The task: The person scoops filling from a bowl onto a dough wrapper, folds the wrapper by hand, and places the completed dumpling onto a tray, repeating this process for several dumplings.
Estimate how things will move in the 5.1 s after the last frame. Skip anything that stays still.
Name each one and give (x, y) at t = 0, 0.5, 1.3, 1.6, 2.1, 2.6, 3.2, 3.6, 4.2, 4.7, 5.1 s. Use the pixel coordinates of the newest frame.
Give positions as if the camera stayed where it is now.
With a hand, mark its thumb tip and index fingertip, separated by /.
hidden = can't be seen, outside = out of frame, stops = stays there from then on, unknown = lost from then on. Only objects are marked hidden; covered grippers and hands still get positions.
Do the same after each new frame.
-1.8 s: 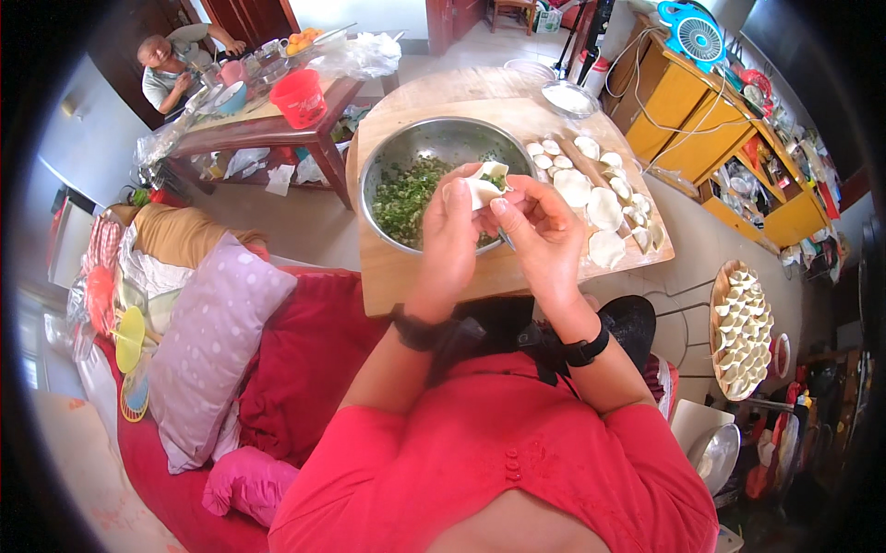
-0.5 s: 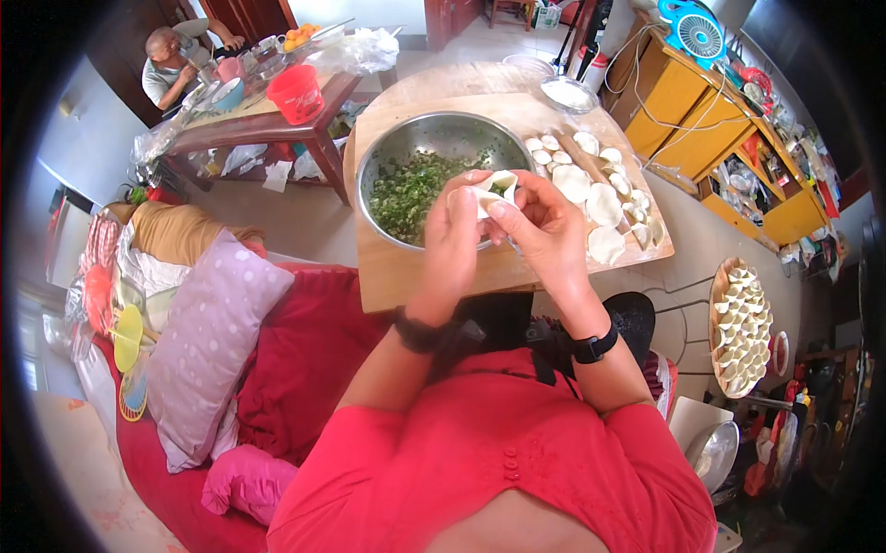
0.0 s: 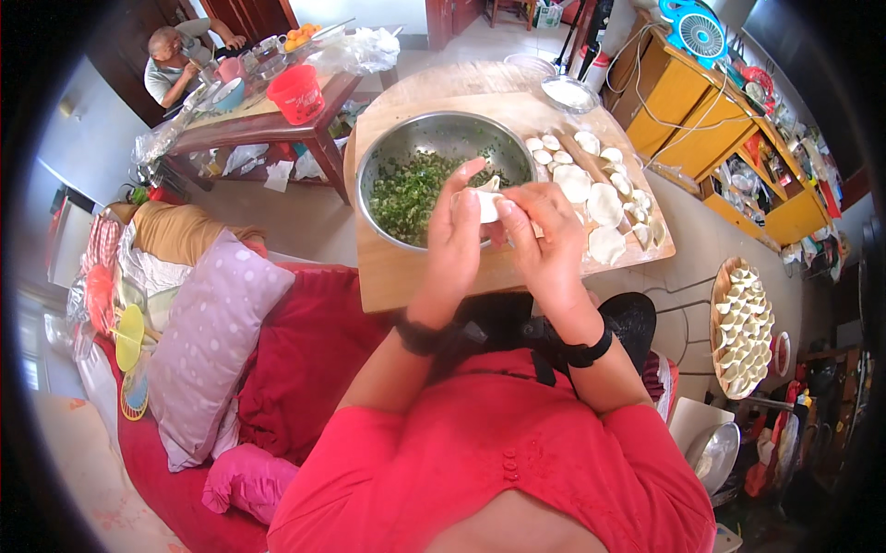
white dumpling with green filling: (487, 202) (484, 208) hidden hidden hidden (591, 215) (578, 244) (585, 243) (592, 261) (590, 263) (612, 267)
left hand: (466, 190)/(482, 164) (480, 188)/(496, 159) (542, 197)/(569, 191) (579, 226)/(600, 203) (591, 201)/(603, 190) (603, 224)/(600, 191) (590, 256)/(608, 232) (593, 263)/(610, 235) (594, 273)/(606, 267) (593, 280)/(607, 270) (607, 276)/(619, 249)
right hand: (504, 207)/(510, 187) (499, 199)/(489, 184) (548, 209)/(531, 201) (582, 231)/(557, 222) (595, 214)/(574, 211) (604, 224)/(599, 214) (589, 236)/(588, 221) (596, 238)/(591, 228) (583, 254)/(583, 240) (592, 254)/(588, 249) (611, 257)/(610, 234)

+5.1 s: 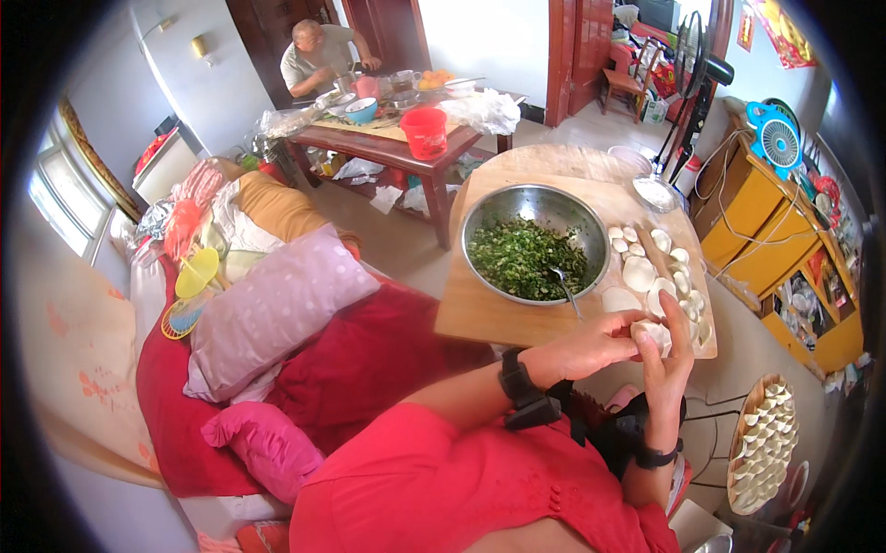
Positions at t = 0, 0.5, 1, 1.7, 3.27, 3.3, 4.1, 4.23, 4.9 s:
white dumpling with green filling: (651, 337) (664, 326) (668, 333) (660, 327) (653, 339) (652, 338) (693, 273) (694, 274) (694, 265)
left hand: (645, 343)/(660, 325) (663, 340)/(681, 318) (660, 336)/(673, 321) (652, 334)/(666, 321) (651, 351)/(666, 336) (648, 348)/(664, 333) (617, 321)/(625, 314) (619, 323)/(627, 317) (619, 326)/(626, 323)
right hand: (651, 328)/(655, 309) (670, 329)/(675, 312) (675, 337)/(682, 320) (666, 334)/(674, 314) (645, 344)/(659, 326) (644, 344)/(658, 325) (691, 275)/(694, 271) (692, 275)/(695, 271) (670, 263)/(665, 251)

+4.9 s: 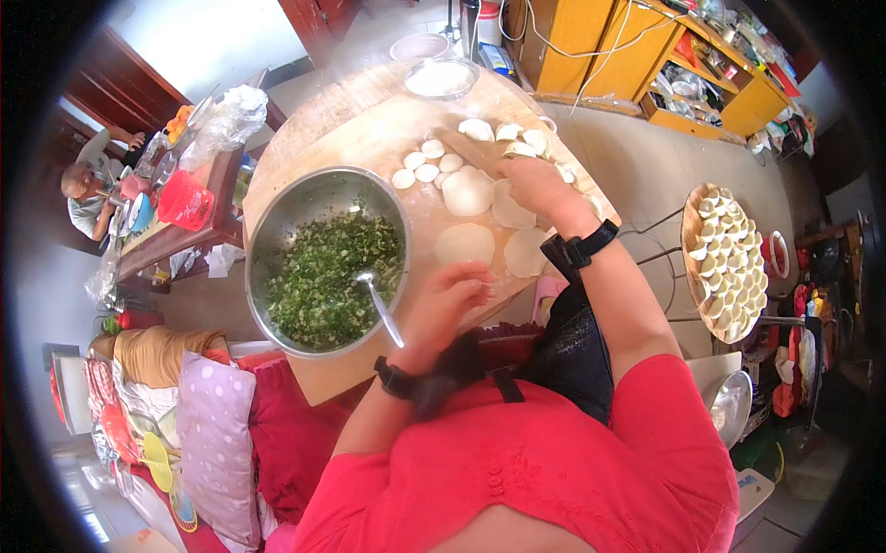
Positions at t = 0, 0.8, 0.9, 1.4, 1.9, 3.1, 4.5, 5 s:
round dough wrapper: (511, 206) (383, 289) (365, 309) (274, 333) (291, 327) (297, 312) (281, 291) (277, 311)
metal spoon: (379, 304) (379, 304) (379, 304) (349, 296) (359, 254) (402, 260) (391, 275) (384, 296)
left hand: (475, 283)/(483, 269) (384, 308)/(375, 257) (352, 310)/(359, 275) (254, 341)/(251, 304) (264, 327)/(272, 301) (266, 310)/(276, 288) (266, 286)/(271, 269) (235, 310)/(255, 284)
right hand: (490, 177)/(476, 165) (381, 272)/(369, 264) (353, 286)/(336, 275) (375, 312)/(367, 303) (362, 259)/(377, 251) (423, 238)/(413, 246) (412, 255)/(403, 258) (390, 278)/(385, 285)

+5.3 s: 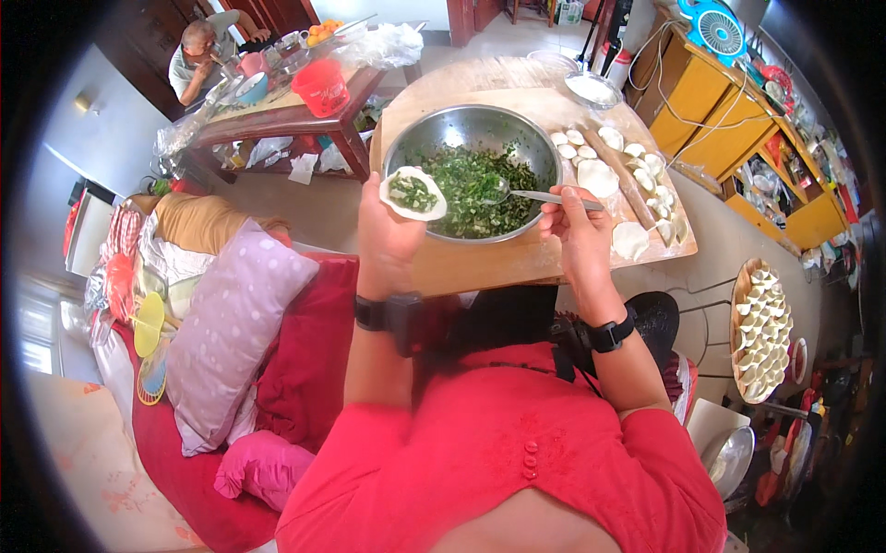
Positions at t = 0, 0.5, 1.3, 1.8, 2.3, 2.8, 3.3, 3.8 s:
round dough wrapper: (413, 194) (464, 190) (469, 182) (451, 177) (471, 184) (507, 203) (518, 193) (526, 191)
metal spoon: (537, 196) (551, 184) (526, 192) (533, 184) (538, 220) stops
left hand: (376, 175)/(407, 163) (434, 164)/(460, 160) (452, 156)/(471, 158) (461, 172)/(437, 154) (441, 154)/(472, 158) (485, 163)/(526, 168) (507, 175)/(533, 168) (505, 170)/(513, 141)
right hand: (568, 191)/(553, 192) (576, 185)/(560, 181) (561, 187)/(544, 186) (571, 182)/(553, 180) (529, 225)/(522, 191) (521, 203)/(513, 191) (525, 186)/(525, 182) (516, 191)/(512, 155)

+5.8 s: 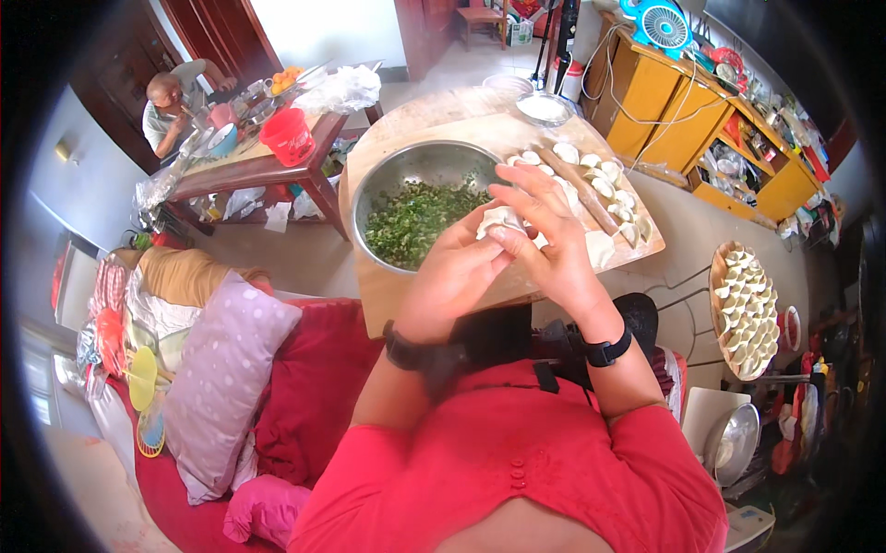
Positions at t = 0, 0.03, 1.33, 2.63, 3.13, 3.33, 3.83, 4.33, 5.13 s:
round dough wrapper: (500, 223) (500, 224) (522, 235) (535, 230) (545, 225) (549, 225) (571, 239) (571, 270) (617, 228)
left hand: (501, 236)/(516, 198) (502, 237)/(517, 199) (519, 247)/(533, 225) (544, 239)/(554, 206) (549, 232)/(557, 202) (551, 233)/(560, 205) (584, 256)/(591, 227) (585, 281)/(595, 261) (539, 209)/(531, 193)
right hand: (502, 222)/(497, 208) (502, 224)/(497, 211) (518, 234)/(515, 225) (548, 226)/(536, 210) (567, 221)/(556, 205) (567, 226)/(559, 207) (579, 238)/(574, 231) (576, 267)/(574, 260) (608, 230)/(618, 220)

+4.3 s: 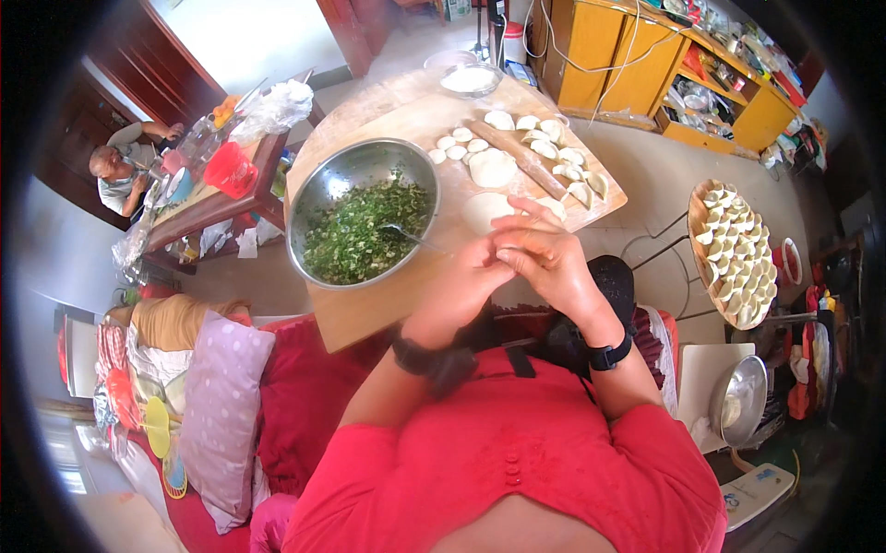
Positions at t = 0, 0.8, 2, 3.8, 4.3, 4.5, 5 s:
round dough wrapper: (501, 254) (565, 191) (538, 139) (518, 154) stops
round dough wrapper: (491, 169) (491, 169) (504, 211) (313, 271) (322, 245) (372, 218) (379, 205)
metal spoon: (404, 234) (404, 234) (404, 234) (436, 212) (429, 200) (418, 197) (392, 207)
left hand: (520, 263)/(532, 238) (480, 187)/(471, 172) (490, 210)/(489, 197) (300, 256)/(307, 240) (323, 239)/(325, 222) (361, 203)/(369, 189) (352, 193)/(369, 176)
right hand: (508, 250)/(504, 243) (555, 196)/(565, 183) (523, 164)/(529, 153) (431, 205)/(429, 215) (437, 187)/(430, 192) (426, 191)/(419, 191) (415, 215)/(407, 203)

